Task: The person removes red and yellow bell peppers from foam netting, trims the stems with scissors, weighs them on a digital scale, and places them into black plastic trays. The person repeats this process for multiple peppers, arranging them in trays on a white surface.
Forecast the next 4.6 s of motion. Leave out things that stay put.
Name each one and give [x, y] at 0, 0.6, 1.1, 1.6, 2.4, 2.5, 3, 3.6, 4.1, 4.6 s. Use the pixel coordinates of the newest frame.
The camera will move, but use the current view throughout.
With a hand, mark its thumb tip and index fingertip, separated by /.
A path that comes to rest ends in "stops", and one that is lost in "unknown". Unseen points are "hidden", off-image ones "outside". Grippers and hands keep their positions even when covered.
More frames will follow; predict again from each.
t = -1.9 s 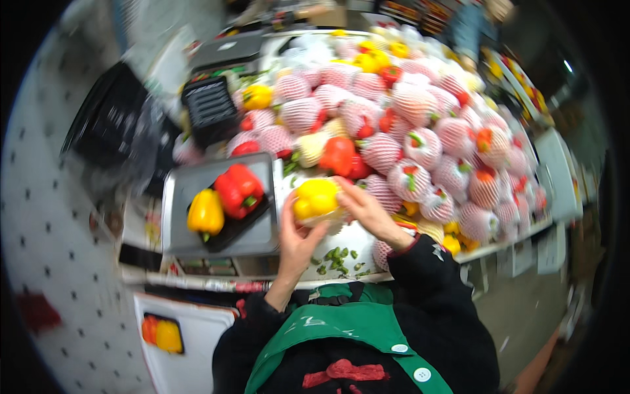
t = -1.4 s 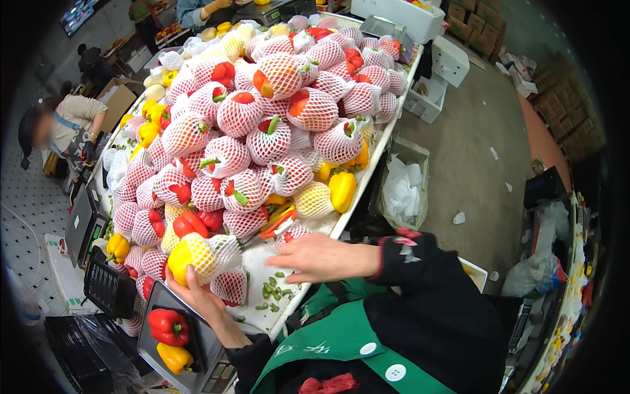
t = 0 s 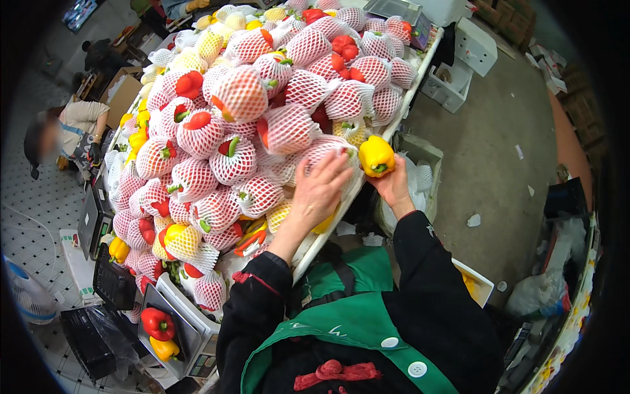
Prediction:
yellow bell pepper: [376, 156] [387, 150] [359, 170] [233, 279] [199, 324] [197, 327] [192, 321] [156, 348] [167, 343] [167, 343]
yellow bell pepper: [164, 348] [164, 348] [164, 348] [164, 348] [164, 348] [164, 348] [164, 348] [166, 373] [174, 335] [232, 290]
left hand: [337, 193]/[352, 167] [338, 180]/[322, 150] [322, 196]/[321, 174] [214, 287]/[233, 260] [206, 335]/[189, 317] [210, 335]/[183, 322] [176, 344]/[158, 351] [167, 378]/[171, 375] [186, 353]/[179, 343] [246, 314]/[237, 304]
right hand: [395, 152]/[377, 144] [407, 148]/[386, 140] [392, 162]/[361, 141] [258, 286]/[231, 253] [234, 308]/[192, 296] [231, 330]/[185, 305] [200, 336]/[178, 296] [172, 352]/[141, 342] [183, 340]/[156, 315] [233, 301]/[215, 273]

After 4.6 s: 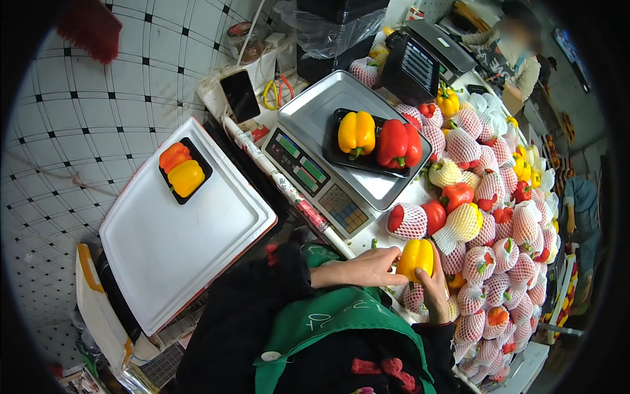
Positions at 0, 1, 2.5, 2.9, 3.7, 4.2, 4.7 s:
yellow bell pepper: [356, 134] [358, 133] [421, 179] [418, 183] [431, 213] [435, 228] [434, 243]
yellow bell pepper: [415, 260] [397, 272] stops
scissors with orange and yellow handles: hidden hidden [408, 272] [406, 270] [441, 260] [434, 273] [434, 273]
left hand: [402, 282]/[397, 258] [345, 134]/[340, 116] [410, 173]/[420, 169] [412, 192]/[405, 164] [420, 197]/[430, 197] [426, 240]/[429, 195] [422, 255]/[433, 209]
right hand: [417, 271]/[428, 241] [406, 287]/[411, 261] [404, 288]/[415, 268] [403, 280]/[410, 275] [446, 254]/[463, 233] [451, 235]/[457, 227] [460, 233]/[461, 230]

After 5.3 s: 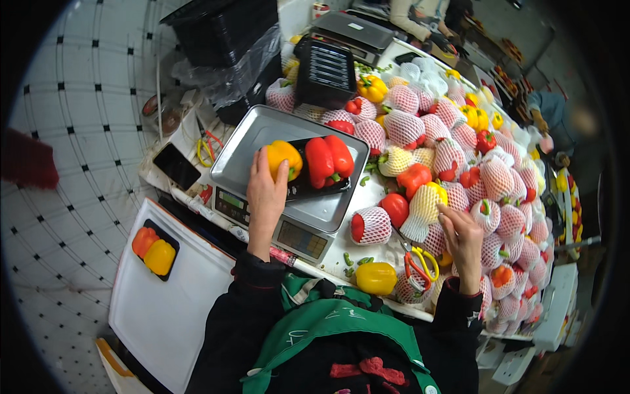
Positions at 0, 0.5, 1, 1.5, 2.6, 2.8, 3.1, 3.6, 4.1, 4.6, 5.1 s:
yellow bell pepper: [282, 161] [275, 169] [282, 156] [281, 156] [223, 239] [193, 293] [177, 311] [153, 302] [134, 296] [138, 304] [141, 295]
red bell pepper: [329, 161] [329, 161] [329, 160] [324, 158] [253, 216] [214, 276] [185, 310] [153, 307] [141, 304] [119, 299] [119, 299]
black plastic tray: [304, 174] [304, 174] [309, 176] [306, 174] [243, 227] [205, 284] [184, 308] [157, 304] [141, 303] [158, 298] [151, 297]
left hand: [283, 162]/[262, 146] [199, 179]/[187, 167] [286, 172]/[283, 148] [293, 172]/[276, 139] [232, 237]/[206, 226] [181, 289]/[178, 279] [185, 315]/[168, 298] [163, 312]/[149, 295] [136, 302]/[138, 292] [151, 312]/[127, 295] [150, 309]/[141, 302]
right hand: [443, 217]/[445, 208] [399, 200]/[400, 157] [341, 170]/[352, 138] [337, 164]/[345, 133] [279, 198]/[274, 165] [230, 265]/[226, 226] [203, 305]/[204, 268] [168, 310]/[177, 278] [173, 308]/[162, 280] [179, 302]/[167, 284] [184, 308]/[187, 288]

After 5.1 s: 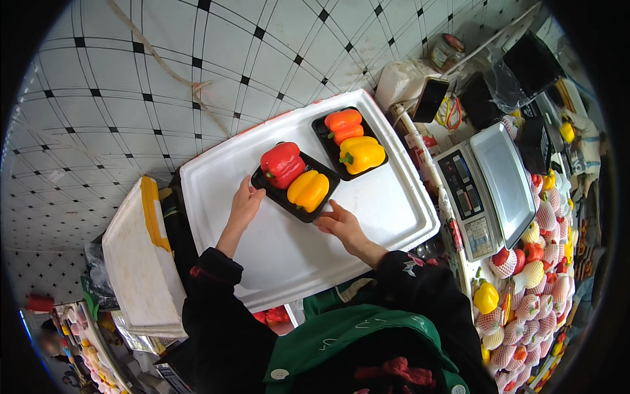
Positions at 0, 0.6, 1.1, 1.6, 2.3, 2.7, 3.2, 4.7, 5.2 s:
red bell pepper: [282, 164] [288, 142] [286, 144] [286, 144] [288, 145] [280, 141] [349, 199] [479, 298] [480, 297]
black plastic tray: [296, 182] [299, 165] stops
left hand: [262, 190]/[249, 175] [267, 137]/[262, 148] [261, 145]/[263, 148] [168, 164]/[184, 166] [285, 167]/[274, 122] [282, 156]/[266, 121] [349, 224]/[342, 167] [464, 313]/[480, 270] [489, 280]/[479, 288]
right hand: [323, 218]/[330, 200] [333, 216]/[325, 210] [341, 222]/[333, 215] [334, 194]/[334, 192] [333, 216]/[325, 192] [335, 215]/[329, 193] [362, 195]/[358, 168] [482, 306]/[488, 281] [504, 292]/[508, 274]

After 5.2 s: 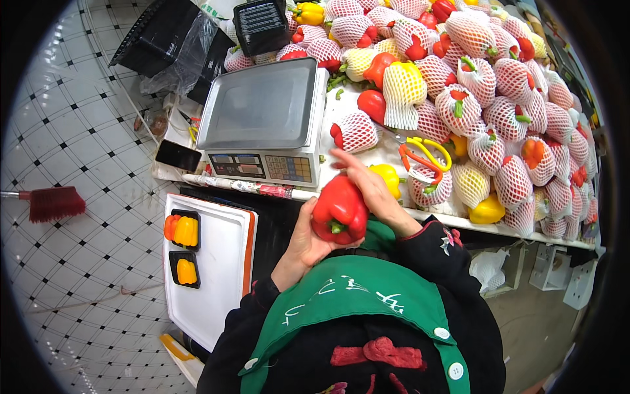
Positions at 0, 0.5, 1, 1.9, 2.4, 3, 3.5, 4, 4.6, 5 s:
red bell pepper: [340, 210] [314, 200] [302, 173] [292, 156] [287, 156] [275, 158] [279, 162] [306, 163] [268, 187] [245, 209]
left hand: [312, 195]/[344, 195] [285, 195]/[310, 185] [283, 175]/[297, 154] [259, 149]/[299, 142] [253, 157]/[292, 147] [241, 170]/[273, 152] [295, 179]/[243, 150] [251, 179]/[253, 164] [270, 213]/[240, 194] [263, 225]/[214, 214]
right hand: [348, 177]/[334, 155] [301, 139]/[304, 125] [302, 154]/[302, 127] [324, 129]/[317, 125] [308, 172]/[293, 156] [313, 185]/[289, 166] [308, 172]/[306, 136] [334, 143]/[309, 151] [299, 168]/[280, 181] [275, 191]/[255, 202]

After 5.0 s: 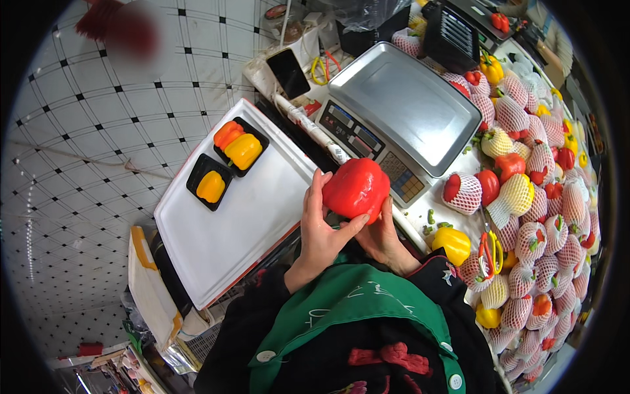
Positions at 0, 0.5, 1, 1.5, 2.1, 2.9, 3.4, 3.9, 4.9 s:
red bell pepper: [355, 189] [329, 189] [345, 194] [364, 198] [434, 212] [363, 347] hidden hidden hidden
left hand: [362, 218]/[320, 170] [338, 214]/[299, 170] [348, 217]/[321, 174] [365, 224]/[336, 171] [418, 241]/[427, 178] [487, 282]/[482, 285] [458, 284]/[463, 284] [508, 141]/[505, 135] [465, 211]/[463, 216]
right hand: [391, 195]/[355, 183] [337, 213]/[361, 158] [379, 175]/[358, 173] [396, 185]/[381, 178] [426, 240]/[453, 197] [354, 358]/[358, 349] [316, 369]/[315, 367] [522, 311]/[531, 308] [573, 259]/[586, 251]

